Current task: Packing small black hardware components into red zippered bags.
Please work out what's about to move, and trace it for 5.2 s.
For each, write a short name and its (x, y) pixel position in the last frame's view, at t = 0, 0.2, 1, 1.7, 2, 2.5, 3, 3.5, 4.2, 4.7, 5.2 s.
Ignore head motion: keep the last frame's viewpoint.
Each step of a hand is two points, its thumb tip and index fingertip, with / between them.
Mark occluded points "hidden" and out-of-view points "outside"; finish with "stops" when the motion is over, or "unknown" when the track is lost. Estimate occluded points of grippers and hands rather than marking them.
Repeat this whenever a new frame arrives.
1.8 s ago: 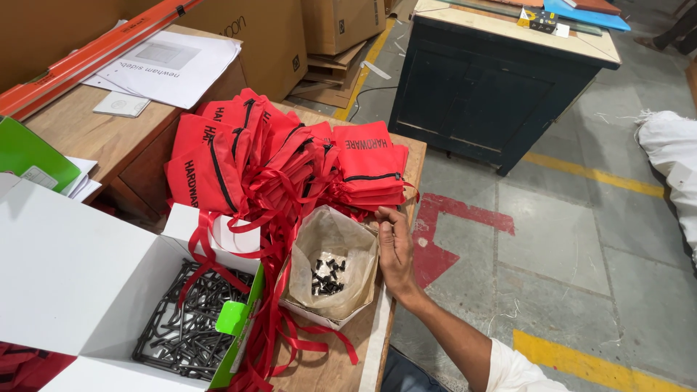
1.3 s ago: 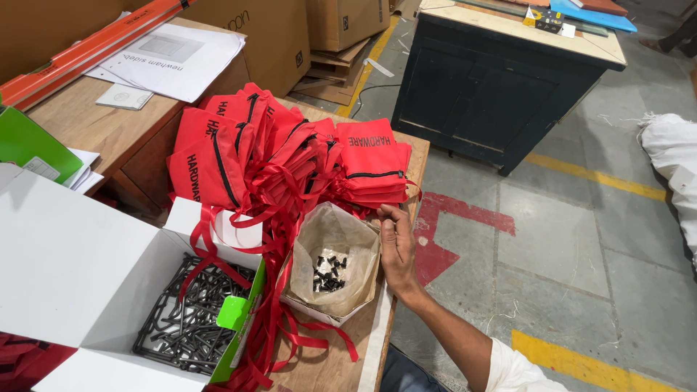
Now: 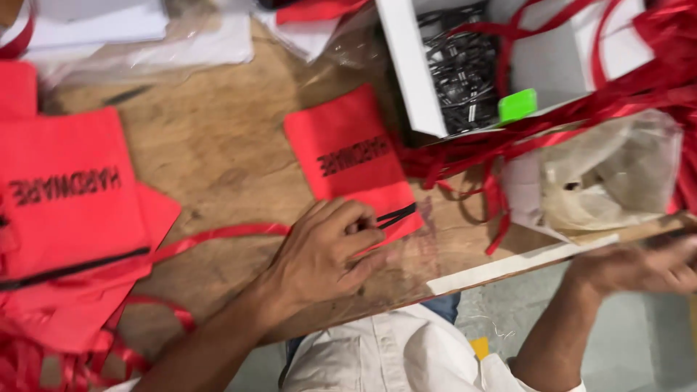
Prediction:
red zippered HARDWARE bag: (354, 166) (358, 168) (341, 176) (325, 191) (320, 191) (340, 197) (342, 203) (323, 210) (302, 195) (309, 191) (311, 190)
black hex key: hidden hidden hidden hidden (504, 49) (372, 247) hidden hidden hidden hidden hidden
left hand: (382, 264)/(375, 240) (371, 237)/(366, 218) (344, 213)/(330, 212) (354, 240)/(342, 235) (344, 231)/(329, 227) (345, 237)/(332, 231) (336, 244)/(324, 236) (310, 244)/(299, 236) (405, 251)/(399, 230) (436, 249)/(436, 236) (434, 250)/(434, 236)
right hand: (688, 240)/(653, 227) (582, 266)/(586, 263) (399, 257)/(390, 243) (461, 79)/(462, 53) (537, 37)/(526, 33) (393, 249)/(389, 229) (496, 263)/(507, 244) (379, 277)/(360, 263) (653, 206)/(640, 178) (634, 229)/(625, 202) (630, 185)/(617, 169)

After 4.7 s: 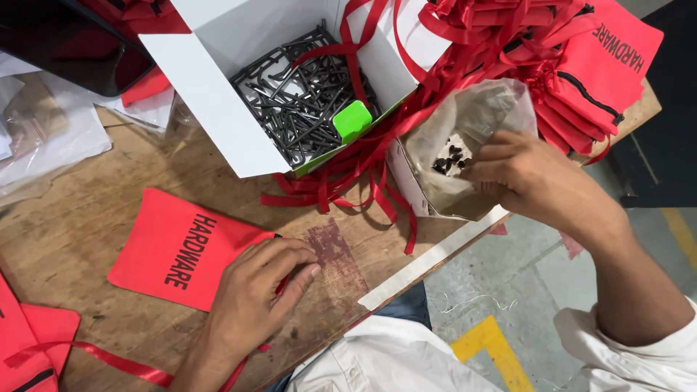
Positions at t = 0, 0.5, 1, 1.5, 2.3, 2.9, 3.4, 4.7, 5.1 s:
bunch of small black screws: hidden hidden hidden (471, 139) (251, 272) (234, 253) (236, 248) (241, 250) (233, 248)
bunch of small black screws: hidden hidden hidden hidden hidden (342, 253) (282, 242) (281, 223) (305, 218)
left hand: (313, 273)/(311, 260) (312, 275)/(309, 261) (311, 276)/(305, 265) (266, 261)/(280, 240) (219, 250)/(257, 235) (196, 237)/(248, 210) (184, 234)/(252, 202) (187, 233)/(254, 203) (175, 234)/(247, 199)
right hand: (486, 192)/(470, 170) (469, 154)/(457, 142) (435, 176)/(415, 158) (478, 150)/(468, 139) (262, 250)/(242, 239) (351, 239)/(336, 231) (286, 227)/(268, 223) (286, 205)/(270, 202) (306, 199)/(292, 197)

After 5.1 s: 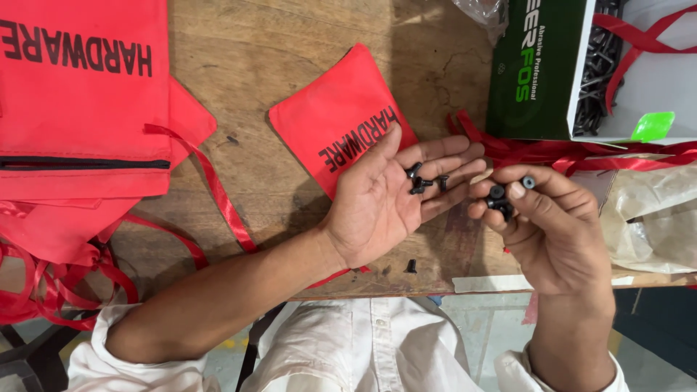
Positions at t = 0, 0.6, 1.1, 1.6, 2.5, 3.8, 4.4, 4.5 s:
bunch of small black screws: (423, 180) (418, 185) (424, 188) (438, 187) (434, 189) (423, 188) stops
bunch of small black screws: (500, 200) (474, 184) (523, 208) hidden hidden hidden hidden hidden
left hand: (387, 123)/(468, 140) (386, 129)/(462, 153) (395, 134)/(465, 152) (398, 131)/(474, 150) (384, 130)/(469, 147) (393, 144)/(465, 143) (389, 136)/(462, 141) (388, 138)/(462, 141)
right hand: (521, 185)/(505, 171) (486, 171)/(469, 156) (546, 201)/(533, 181) (638, 220)/(631, 212) (437, 223)/(444, 204) (431, 218)/(431, 180) (449, 224)/(441, 187) (450, 223)/(443, 184)

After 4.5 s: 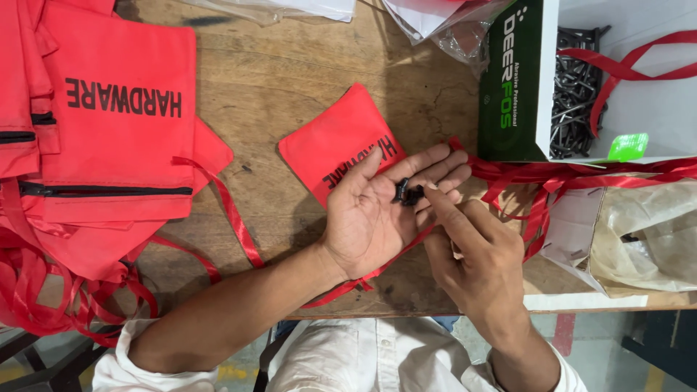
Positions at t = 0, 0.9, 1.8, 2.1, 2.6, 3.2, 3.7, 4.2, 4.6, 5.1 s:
red zippered HARDWARE bag: (341, 147) (341, 147) (337, 150) (334, 150) (331, 149) (334, 147) (346, 153) (365, 148) (342, 145) (344, 146)
bunch of small black screws: (407, 193) (445, 222) (457, 242) (454, 240) (447, 243) (441, 237) (441, 262) (439, 246) hidden hidden
left hand: (375, 148)/(447, 149) (414, 194)/(494, 188) (392, 241)/(384, 213) (385, 237)/(379, 228) (384, 235)/(378, 221) (383, 224)/(375, 219) (397, 225)/(383, 220) (398, 220)/(389, 214) (375, 218)/(366, 208) (347, 258)/(351, 233)
right hand: (443, 228)/(430, 190) (501, 225)/(466, 194) (567, 234)/(467, 188) (564, 235)/(460, 186) (528, 233)/(446, 189) (538, 222)/(443, 189) (516, 232)/(429, 225) (556, 201)/(440, 199) (537, 178)/(396, 164) (406, 275)/(380, 251)

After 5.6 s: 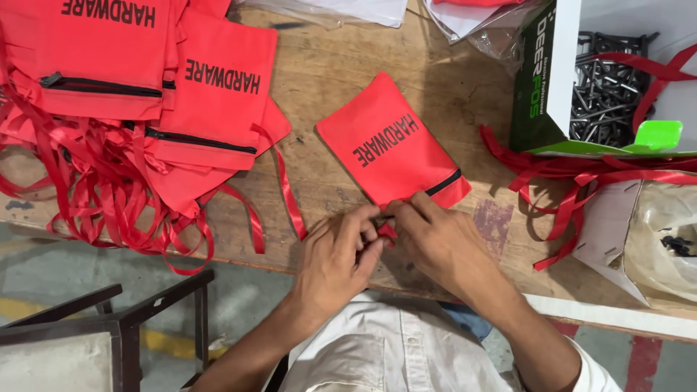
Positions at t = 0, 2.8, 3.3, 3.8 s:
red zippered HARDWARE bag: (392, 152) hidden hidden (508, 266)

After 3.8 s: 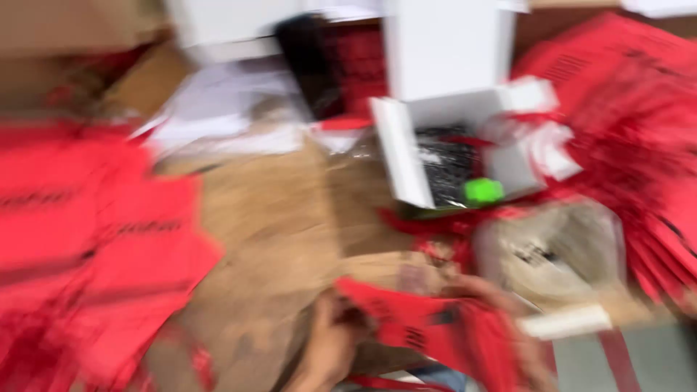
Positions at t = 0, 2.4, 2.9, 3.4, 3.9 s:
red zippered HARDWARE bag: (38, 218) (31, 248) (29, 246) (302, 232) (318, 242)
left hand: (357, 312)/(368, 298) (63, 291)/(57, 284) (24, 308)/(28, 297) (324, 308)/(328, 285) (344, 305)/(353, 288)

